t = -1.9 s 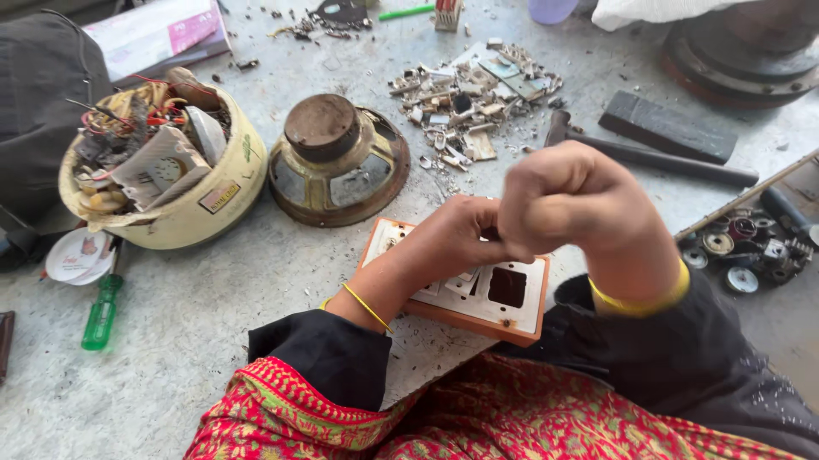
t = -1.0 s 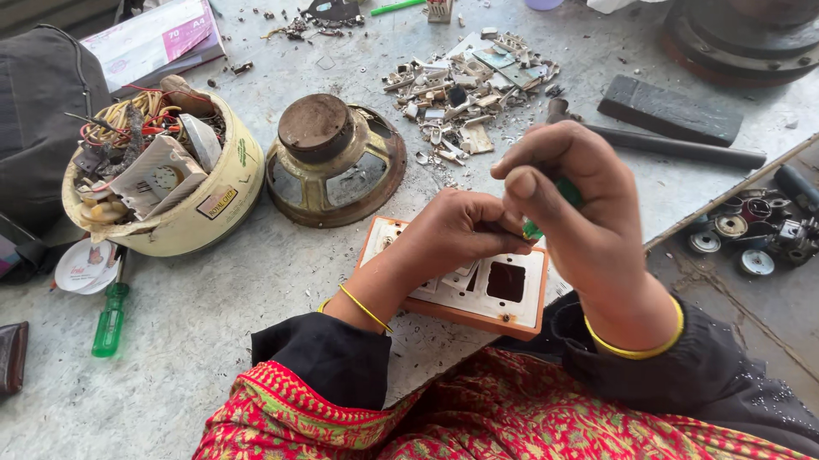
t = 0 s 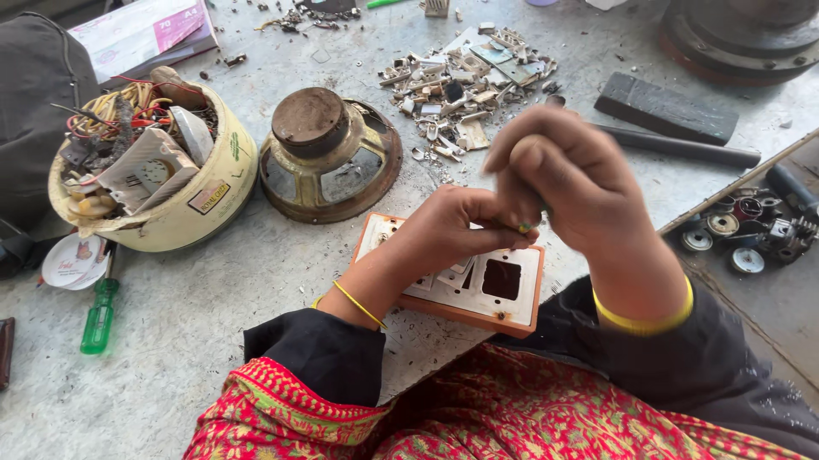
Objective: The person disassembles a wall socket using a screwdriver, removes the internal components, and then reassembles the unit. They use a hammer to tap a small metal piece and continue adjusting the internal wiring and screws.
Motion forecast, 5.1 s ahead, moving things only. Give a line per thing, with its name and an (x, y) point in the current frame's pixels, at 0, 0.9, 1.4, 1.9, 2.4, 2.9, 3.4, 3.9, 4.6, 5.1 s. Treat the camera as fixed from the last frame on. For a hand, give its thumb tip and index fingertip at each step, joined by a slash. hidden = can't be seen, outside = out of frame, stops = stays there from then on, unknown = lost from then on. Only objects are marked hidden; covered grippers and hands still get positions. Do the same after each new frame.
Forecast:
green screwdriver with yellow collar: (525, 226) (528, 221) (531, 218) (530, 224) (669, 188) (559, 246) (554, 250) (391, 97) (622, 229) (599, 256)
white socket faceplate with switches: (452, 271) (453, 271) (454, 274) (453, 274) (450, 270) (450, 270) (450, 270) (450, 270) (450, 270) (436, 253)
orange socket box: (449, 285) (449, 284) (450, 287) (450, 287) (447, 285) (447, 285) (447, 285) (447, 285) (447, 285) (440, 268)
left hand: (520, 245)/(528, 232) (526, 254)/(526, 237) (530, 251)/(518, 239) (531, 251)/(534, 238) (526, 234)/(523, 210) (501, 187)/(506, 177) (494, 189)/(503, 180) (481, 198)/(496, 193) (487, 188)/(492, 179) (497, 240)/(481, 209)
right hand: (542, 157)/(516, 173) (543, 188)/(513, 187) (532, 202)/(537, 165) (563, 160)/(540, 153) (580, 195)/(592, 144) (514, 251)/(530, 240) (514, 257)/(522, 239) (375, 114)/(374, 94) (575, 220)/(568, 207) (624, 213)/(624, 198)

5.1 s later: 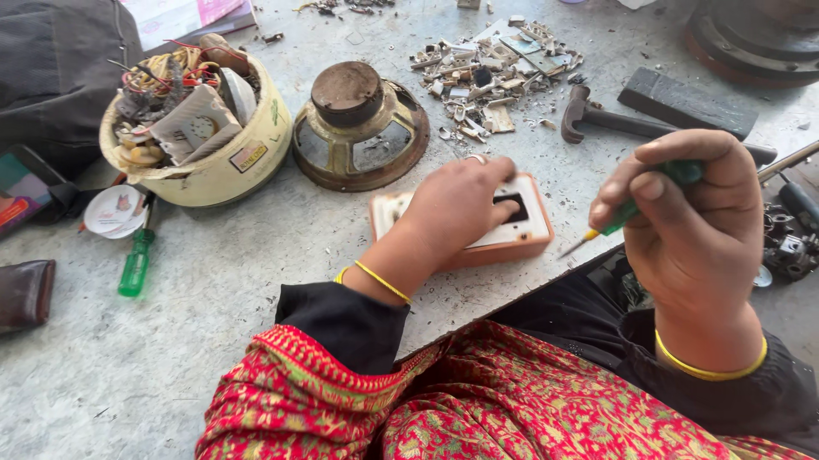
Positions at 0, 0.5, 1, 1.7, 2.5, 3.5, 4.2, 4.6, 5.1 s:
green screwdriver with yellow collar: (627, 212) (593, 171) (560, 170) hidden hidden (543, 188) (537, 182) (526, 182) (519, 183)
white socket faceplate with switches: (461, 217) (469, 249) (465, 247) (453, 236) (450, 251) stops
orange socket box: (463, 233) (478, 259) (474, 254) (459, 242) (457, 256) stops
left hand: (519, 211)/(506, 181) (518, 196)/(508, 158) (515, 199)/(520, 162) (531, 218)/(533, 209) (535, 222)/(539, 210) (537, 222)/(541, 210) (534, 222)/(543, 211) (531, 222)/(530, 211) (527, 226)/(526, 212)
right hand: (656, 171)/(657, 157) (680, 93)/(633, 127) (625, 108)/(592, 133) (591, 166)/(564, 160) (584, 137)/(564, 141) (671, 118)/(623, 182) (596, 105)/(569, 169) (583, 116)/(561, 166) (585, 126)/(580, 183)

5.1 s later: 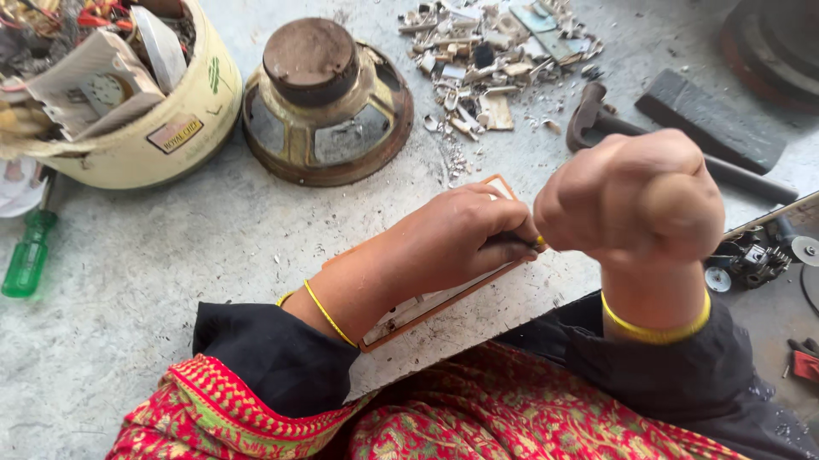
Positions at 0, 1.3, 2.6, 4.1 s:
green screwdriver with yellow collar: (543, 240) hidden (547, 200) (546, 210)
left hand: (530, 264)/(530, 246) (519, 242)/(523, 229) (527, 223)/(534, 205) (530, 230)/(518, 214)
right hand: (665, 189)/(625, 250) (506, 400)/(479, 339) (617, 98)/(573, 145) (574, 155)/(542, 168)

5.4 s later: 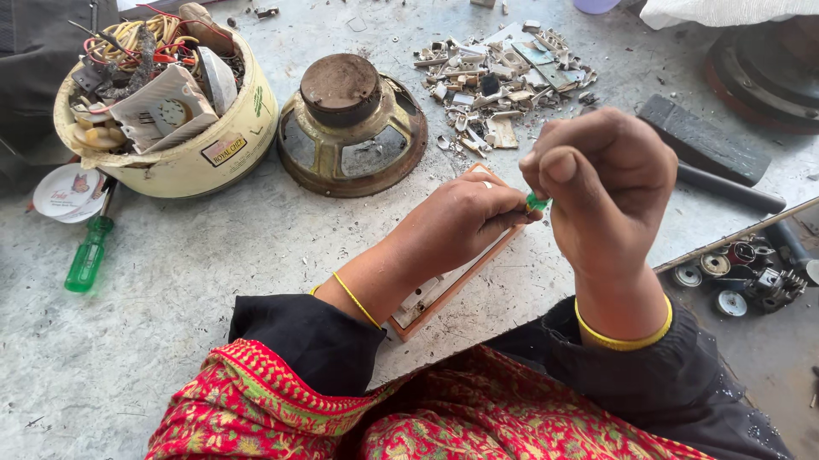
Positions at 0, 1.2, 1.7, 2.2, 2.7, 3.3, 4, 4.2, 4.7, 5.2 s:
green screwdriver with yellow collar: (537, 199) (536, 191) (536, 212) (538, 201) (539, 188) (550, 182) (553, 187) (549, 183) (548, 188) (556, 179)
right hand: (565, 167)/(551, 172) (527, 117)/(519, 128) (543, 69)/(516, 92) unknown

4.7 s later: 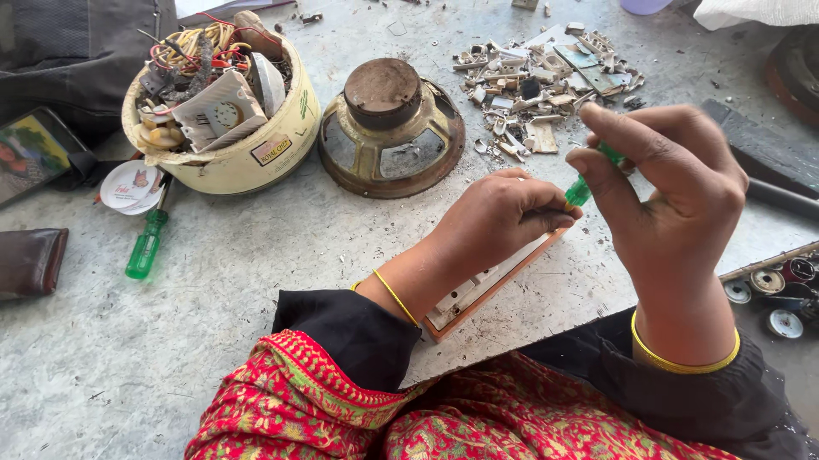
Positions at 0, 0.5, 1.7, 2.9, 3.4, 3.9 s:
green screwdriver with yellow collar: (581, 189) (589, 181) (596, 171) (648, 177) (654, 190) (645, 195)
white socket faceplate with switches: (486, 271) (484, 265) (484, 268) (487, 249) (482, 243) (484, 237)
orange socket box: (494, 280) (493, 275) (493, 277) (500, 265) (493, 261) (491, 253)
left hand: (572, 226)/(572, 212) (569, 225)/(572, 209) (573, 225)/(559, 214) (564, 221)/(549, 213) (585, 218)/(555, 211) (399, 75)/(397, 69)
right hand: (568, 152)/(587, 106) (612, 155)/(608, 127) (587, 166)/(609, 125) (636, 182)/(632, 154) (611, 203)/(585, 175) (608, 210)/(584, 180)

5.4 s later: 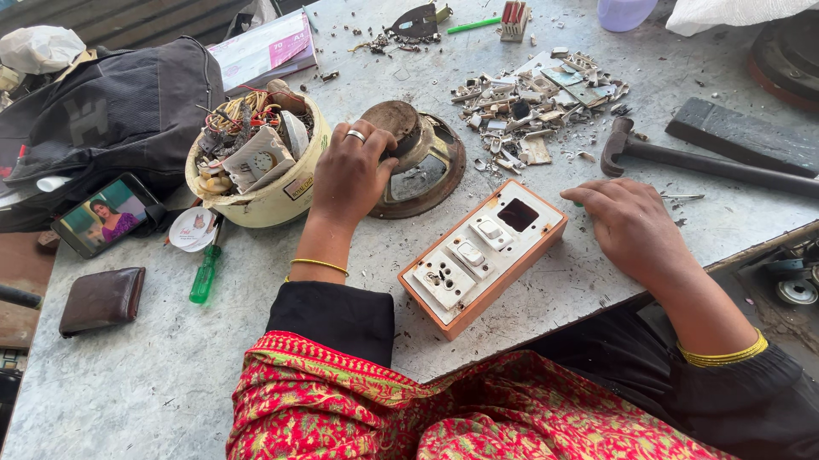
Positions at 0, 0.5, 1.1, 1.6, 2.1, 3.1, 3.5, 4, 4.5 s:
white socket faceplate with switches: (482, 250) (482, 250) (482, 250) (482, 250) (485, 244) (377, 190) (345, 189) (383, 208) (397, 216)
orange socket box: (489, 263) (489, 263) (489, 263) (489, 263) (489, 263) (456, 281) (505, 292) (584, 132) (639, 28)
left hand: (396, 163)/(388, 146) (380, 147)/(378, 142) (370, 129)/(365, 129) (428, 152)/(419, 126) (506, 224)/(500, 212) (340, 185)/(351, 168) (316, 190)/(324, 174) (349, 198)/(358, 185) (387, 199)/(390, 187)
right hand: (595, 210)/(568, 192) (595, 211)/(568, 192) (595, 210)/(568, 192) (593, 210)/(570, 192) (591, 213)/(562, 204) (529, 300)/(504, 268) (560, 306)/(542, 300) (630, 201)/(602, 178) (677, 59)/(676, 43)

